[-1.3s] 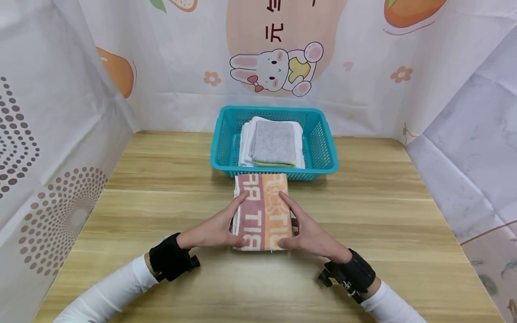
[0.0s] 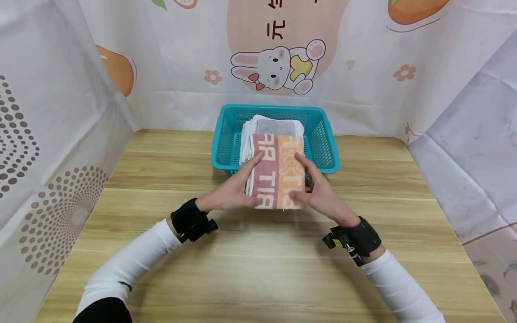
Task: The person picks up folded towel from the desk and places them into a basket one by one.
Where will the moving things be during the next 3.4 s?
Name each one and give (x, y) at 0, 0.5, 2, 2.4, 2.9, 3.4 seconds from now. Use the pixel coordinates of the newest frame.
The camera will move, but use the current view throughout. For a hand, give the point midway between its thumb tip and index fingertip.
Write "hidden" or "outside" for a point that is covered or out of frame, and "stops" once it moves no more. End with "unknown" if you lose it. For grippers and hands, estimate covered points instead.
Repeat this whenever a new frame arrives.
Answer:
folded pink and orange lettered towel: (276, 171) (281, 157) (281, 141) (280, 140) (278, 136) hidden
left hand: (267, 177) (271, 162) (275, 140) (273, 140) (270, 137) unknown
right hand: (297, 174) (301, 158) (301, 139) (299, 138) (297, 135) unknown

